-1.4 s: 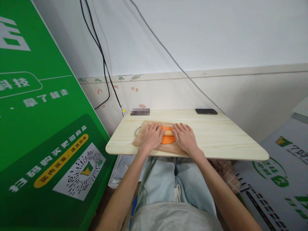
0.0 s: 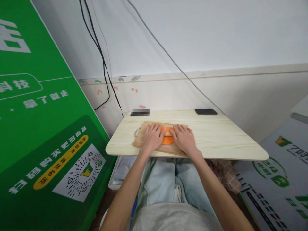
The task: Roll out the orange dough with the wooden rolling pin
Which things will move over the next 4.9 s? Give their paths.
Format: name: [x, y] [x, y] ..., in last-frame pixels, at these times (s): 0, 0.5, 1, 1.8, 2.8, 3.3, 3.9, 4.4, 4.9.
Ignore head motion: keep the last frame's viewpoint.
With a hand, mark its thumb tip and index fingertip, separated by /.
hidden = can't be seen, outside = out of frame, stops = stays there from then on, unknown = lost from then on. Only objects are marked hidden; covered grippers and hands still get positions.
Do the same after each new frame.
wooden rolling pin: [167, 133] [167, 139] [165, 131] [167, 133] [168, 139] [167, 130] [169, 133] [169, 140] [168, 127]
left hand: [164, 130]/[163, 127] [164, 141]/[161, 131] [157, 120]/[157, 116] [142, 113]/[143, 107] [158, 135]/[158, 128] [160, 122]/[158, 117] [160, 126]/[158, 124] [161, 136]/[159, 128] [162, 119]/[160, 118]
right hand: [172, 130]/[172, 128] [172, 144]/[173, 133] [167, 130]/[168, 122] [166, 132]/[166, 126] [168, 144]/[166, 135] [167, 125]/[166, 122] [176, 129]/[175, 125] [175, 143]/[178, 132] [173, 121]/[173, 120]

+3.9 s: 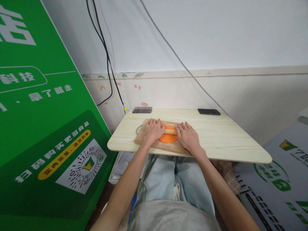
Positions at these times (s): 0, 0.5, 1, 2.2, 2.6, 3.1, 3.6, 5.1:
wooden rolling pin: [170, 132] [170, 138] [170, 126] [170, 130] [169, 129] [170, 140] [169, 127] [169, 128]
left hand: [162, 124]/[160, 122] [162, 134]/[160, 126] [164, 118]/[162, 116] [162, 123]/[162, 123] [161, 122]/[161, 121] [161, 141]/[161, 132] [163, 120]/[162, 117] [160, 121]/[160, 121]
right hand: [177, 128]/[177, 124] [176, 142]/[179, 131] [175, 120]/[175, 118] [176, 124]/[175, 121] [176, 124]/[176, 123] [181, 145]/[179, 135] [176, 121]/[175, 120] [177, 123]/[177, 121]

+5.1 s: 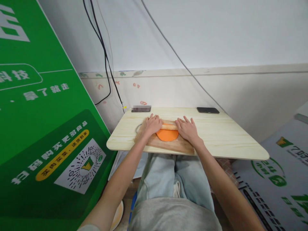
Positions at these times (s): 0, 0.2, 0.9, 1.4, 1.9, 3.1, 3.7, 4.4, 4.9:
wooden rolling pin: [169, 127] [169, 133] [169, 127] [168, 131] [168, 131] [168, 137] [167, 126] [167, 133] [166, 126]
left hand: [160, 120]/[159, 120] [159, 127]/[158, 122] [160, 120]/[160, 119] [159, 127]/[160, 125] [160, 127]/[160, 124] [160, 136]/[158, 128] [160, 120]/[156, 116] [159, 131]/[156, 123] [157, 120]/[158, 114]
right hand: [177, 121]/[176, 120] [177, 129]/[176, 125] [176, 122]/[176, 123] [177, 128]/[176, 123] [177, 129]/[176, 125] [176, 139]/[177, 129] [172, 121]/[173, 120] [173, 133]/[174, 126] [171, 123]/[169, 121]

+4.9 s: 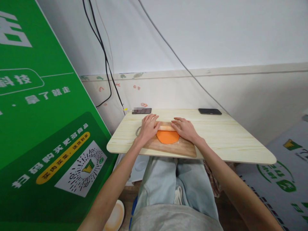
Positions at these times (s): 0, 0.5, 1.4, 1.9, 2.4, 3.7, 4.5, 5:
wooden rolling pin: [167, 128] [177, 119] [178, 121] [177, 121] [169, 131] [169, 126] [170, 140] [170, 127]
left hand: [158, 122]/[159, 116] [167, 133]/[162, 126] [172, 145]/[177, 131] [170, 138]/[178, 128] [163, 122]/[163, 117] [160, 116]/[160, 116] [158, 135]/[158, 129] [161, 119]/[161, 115]
right hand: [172, 125]/[170, 123] [181, 123]/[180, 121] [181, 124]/[181, 122] [181, 124]/[180, 122] [177, 128]/[174, 129] [179, 120]/[179, 121] [182, 141]/[180, 132] [178, 121]/[178, 121]

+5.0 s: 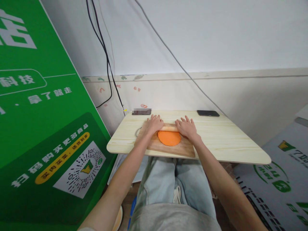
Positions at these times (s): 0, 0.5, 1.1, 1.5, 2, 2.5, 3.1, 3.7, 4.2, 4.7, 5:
wooden rolling pin: [169, 128] [171, 138] [171, 133] [171, 137] [170, 130] [170, 138] [170, 130] [169, 144] [170, 130] [169, 142] [169, 144]
left hand: [160, 120]/[161, 117] [166, 134]/[166, 130] [167, 127]/[166, 125] [166, 134]/[166, 130] [166, 123]/[164, 120] [167, 137]/[167, 131] [166, 124]/[165, 121] [164, 147]/[166, 138] [166, 124]/[165, 123] [166, 143]/[167, 137] [165, 148]/[166, 139]
right hand: [177, 122]/[177, 122] [178, 137]/[177, 131] [175, 130]/[175, 123] [177, 138]/[176, 130] [174, 124]/[174, 119] [175, 140]/[174, 132] [172, 124]/[173, 122] [174, 154]/[173, 142] [172, 126]/[173, 126] [171, 149]/[170, 138] [170, 154]/[170, 141]

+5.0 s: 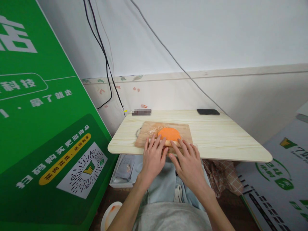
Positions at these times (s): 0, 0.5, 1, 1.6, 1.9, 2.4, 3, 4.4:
wooden rolling pin: [169, 143] [170, 130] [170, 132] [170, 131] [170, 135] stops
left hand: [165, 147]/[166, 138] [167, 123]/[166, 121] [166, 127]/[165, 126] [166, 126]/[165, 125] [166, 132]/[166, 129] [166, 130]/[165, 127] stops
right hand: [171, 154]/[170, 141] [172, 124]/[171, 120] [172, 129]/[172, 127] [172, 127]/[171, 127] [172, 136]/[172, 130] [172, 132]/[172, 128] [172, 133]/[172, 128] [174, 130]/[172, 127]

